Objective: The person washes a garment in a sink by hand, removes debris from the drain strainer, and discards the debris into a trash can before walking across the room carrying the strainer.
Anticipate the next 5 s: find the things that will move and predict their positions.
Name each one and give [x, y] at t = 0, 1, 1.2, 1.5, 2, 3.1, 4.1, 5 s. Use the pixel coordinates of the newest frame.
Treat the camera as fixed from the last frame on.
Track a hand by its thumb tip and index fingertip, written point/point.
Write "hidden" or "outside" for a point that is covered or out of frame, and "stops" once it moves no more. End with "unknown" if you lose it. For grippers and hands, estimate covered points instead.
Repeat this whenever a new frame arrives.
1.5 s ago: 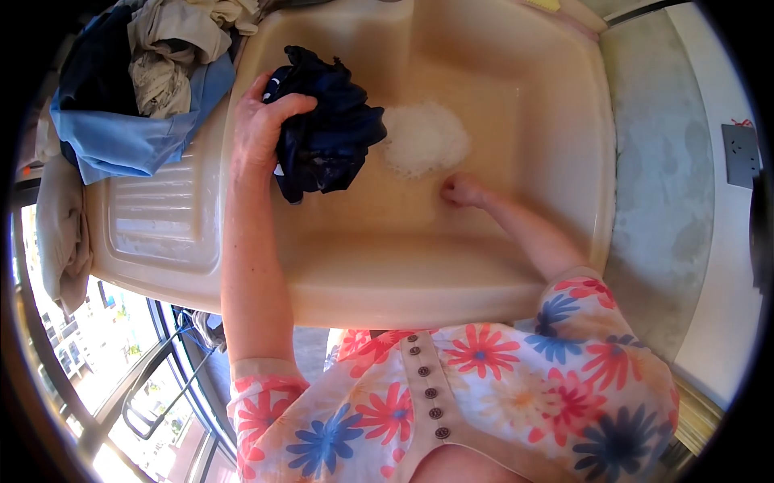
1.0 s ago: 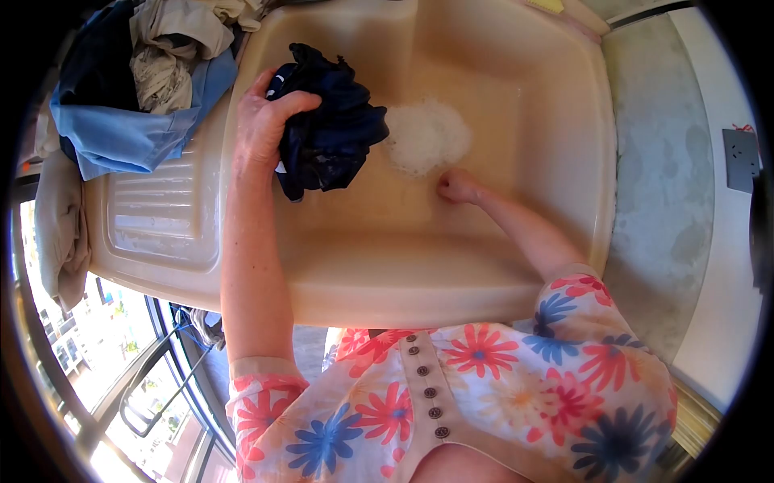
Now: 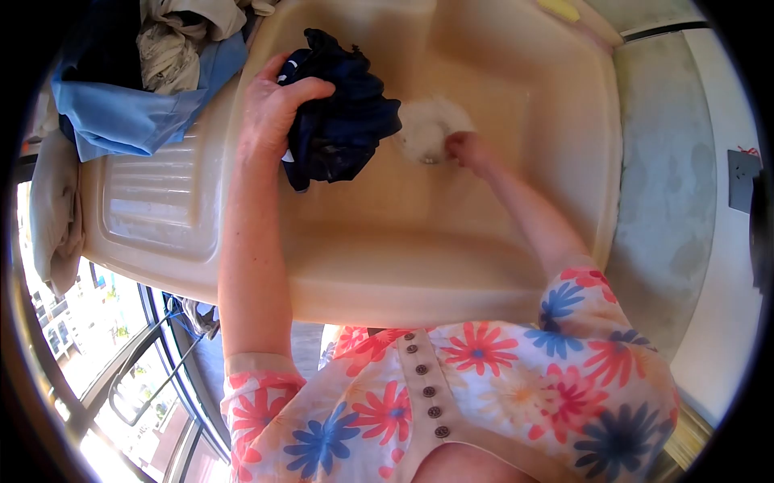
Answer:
dark navy garment: [339, 111] [339, 113] [340, 113] [338, 114] [341, 115] [341, 124] [335, 129] [334, 140]
metal drain strainer basket: hidden hidden hidden hidden [441, 126] [468, 152] [473, 155] [497, 122]
left hand: [329, 84]/[318, 58] [330, 86]/[320, 62] [332, 87]/[321, 61] [332, 88]/[322, 62] [336, 90]/[325, 61] [336, 98]/[327, 69] [333, 104]/[326, 75] [334, 113]/[326, 85]
right hand: [449, 145]/[444, 141] [418, 147]/[417, 149] [416, 138]/[418, 140] [423, 139]/[424, 141] [447, 129]/[447, 127] [466, 163]/[466, 155] [480, 172]/[476, 160] [507, 147]/[506, 137]

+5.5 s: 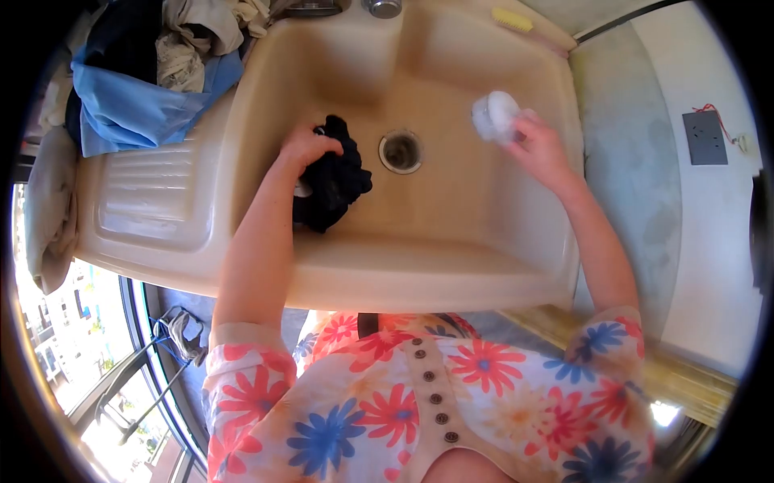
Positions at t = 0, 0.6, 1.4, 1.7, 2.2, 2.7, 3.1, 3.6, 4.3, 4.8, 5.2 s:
dark navy garment: [330, 174] [344, 179] [358, 173] [359, 171] [365, 166] [365, 166] [365, 166] [365, 166] hidden hidden hidden
metal drain strainer basket: [495, 116] [556, 129] [636, 131] [614, 144] [561, 155] [513, 182] [541, 337] [583, 377] [632, 343] [655, 306] [666, 292]
left hand: [339, 149]/[327, 132] [339, 137]/[314, 124] [345, 131]/[339, 116] [346, 139]/[340, 117] [412, 100]/[422, 110] [510, 169]/[525, 164] [543, 317]/[554, 308] [583, 361]/[589, 367] [633, 333]/[633, 339] [656, 299]/[656, 305] [666, 286]/[666, 292]
right hand: [507, 143]/[505, 130] [571, 163]/[569, 144] [647, 175]/[645, 152] [629, 190]/[628, 168] [576, 194]/[577, 180] [519, 223]/[511, 223] [537, 367]/[537, 365] [576, 395]/[576, 393] [630, 355]/[630, 354] [653, 315]/[653, 314] [666, 299]/[666, 297]

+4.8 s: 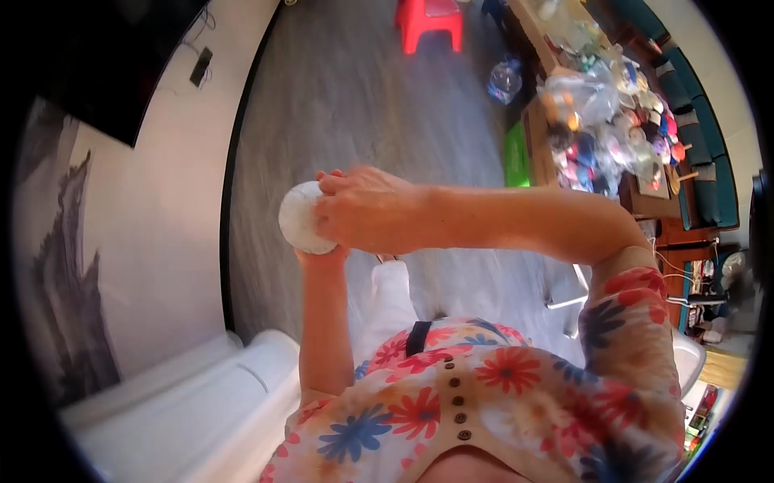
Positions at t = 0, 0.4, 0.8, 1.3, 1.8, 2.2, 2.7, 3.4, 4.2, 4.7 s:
metal drain strainer basket: [310, 217] [314, 16] outside outside outside outside outside outside outside outside
left hand: [285, 207]/[315, 175] [302, 18]/[325, 5] outside outside outside outside outside outside outside outside
right hand: [351, 230]/[347, 227] [333, 16]/[326, 15] outside outside outside outside outside outside outside outside

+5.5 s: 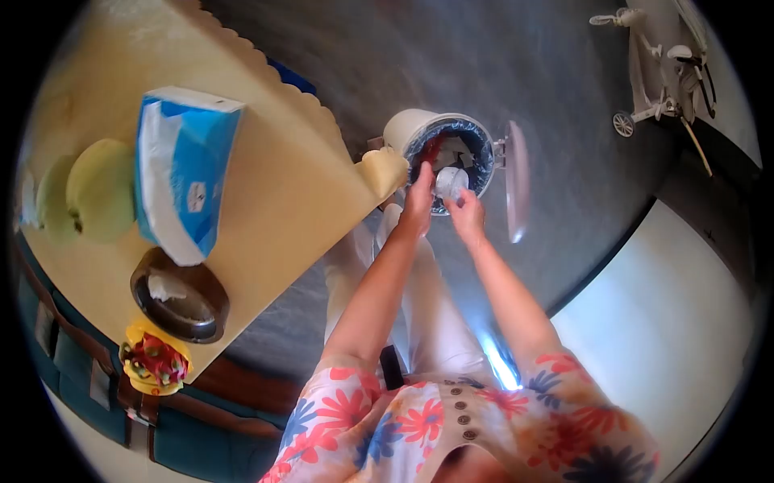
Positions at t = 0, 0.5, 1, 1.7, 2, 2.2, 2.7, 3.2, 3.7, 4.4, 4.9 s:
metal drain strainer basket: [451, 184] [453, 163] [430, 184] [435, 170] [444, 166] [448, 165] [454, 164] [455, 166] [463, 162] [440, 165] [441, 172]
left hand: [423, 164]/[437, 168] [418, 178]/[418, 174] [410, 180]/[411, 179] [425, 172]/[425, 167] [438, 172]/[431, 164] [440, 168]/[435, 165] [437, 167]/[436, 169] [444, 173]/[445, 168] [430, 174]/[433, 163] [438, 156]/[437, 153] [424, 154]/[447, 160]
right hand: [446, 199]/[449, 193] [460, 174]/[453, 171] [444, 174]/[437, 173] [448, 166]/[438, 167] [462, 162]/[452, 163] [466, 163]/[457, 164] [473, 162]/[464, 166] [474, 164]/[464, 166] [469, 168]/[462, 165] [455, 167]/[450, 170] [467, 181]/[447, 167]

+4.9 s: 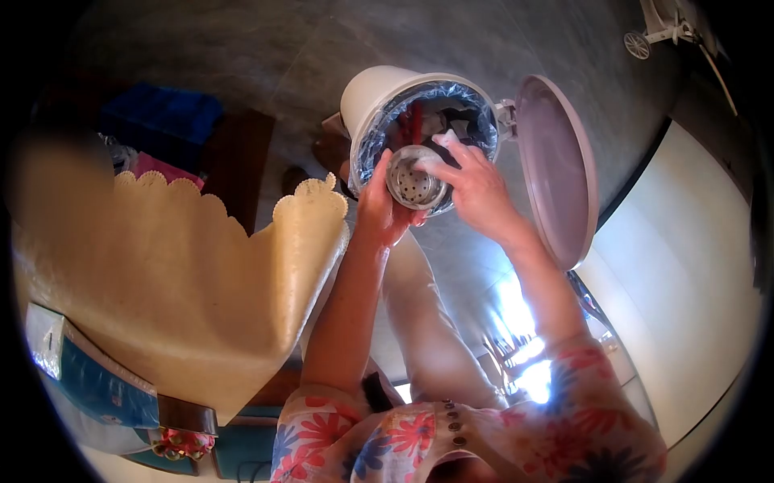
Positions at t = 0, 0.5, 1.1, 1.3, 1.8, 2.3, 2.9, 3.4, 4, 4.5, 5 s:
metal drain strainer basket: [416, 178] [405, 182] [415, 171] [410, 165] [402, 165] [402, 163] [398, 163] [404, 166] [408, 185] [426, 228] [439, 351]
left hand: [383, 153]/[423, 155] [376, 160]/[395, 148] [376, 157]/[401, 134] [377, 156]/[398, 129] [365, 153]/[385, 123] [366, 146]/[392, 126] [361, 144]/[390, 129] [372, 146]/[419, 153] [387, 165]/[422, 164] [407, 196]/[440, 201] [440, 325]/[447, 319]
right hand: [462, 183]/[425, 167] [414, 224]/[399, 195] [409, 200]/[406, 199] [413, 187]/[413, 186] [451, 167]/[441, 170] [437, 184]/[428, 165] [447, 166]/[441, 171] [439, 147]/[439, 154] [441, 148]/[434, 148] [461, 175]/[456, 177] [478, 335]/[478, 325]

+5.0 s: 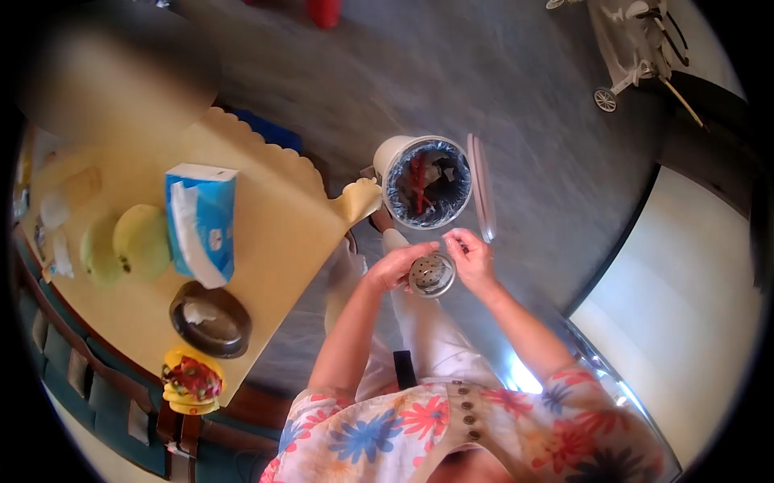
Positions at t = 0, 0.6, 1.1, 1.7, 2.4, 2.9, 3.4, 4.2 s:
metal drain strainer basket: [431, 274] [534, 247] [643, 77] hidden hidden hidden hidden hidden
left hand: [430, 247]/[436, 256] [536, 205]/[540, 214] [630, 40]/[641, 56] unknown
right hand: [448, 238]/[448, 236] [618, 246]/[615, 239] [713, 102]/[711, 100] unknown

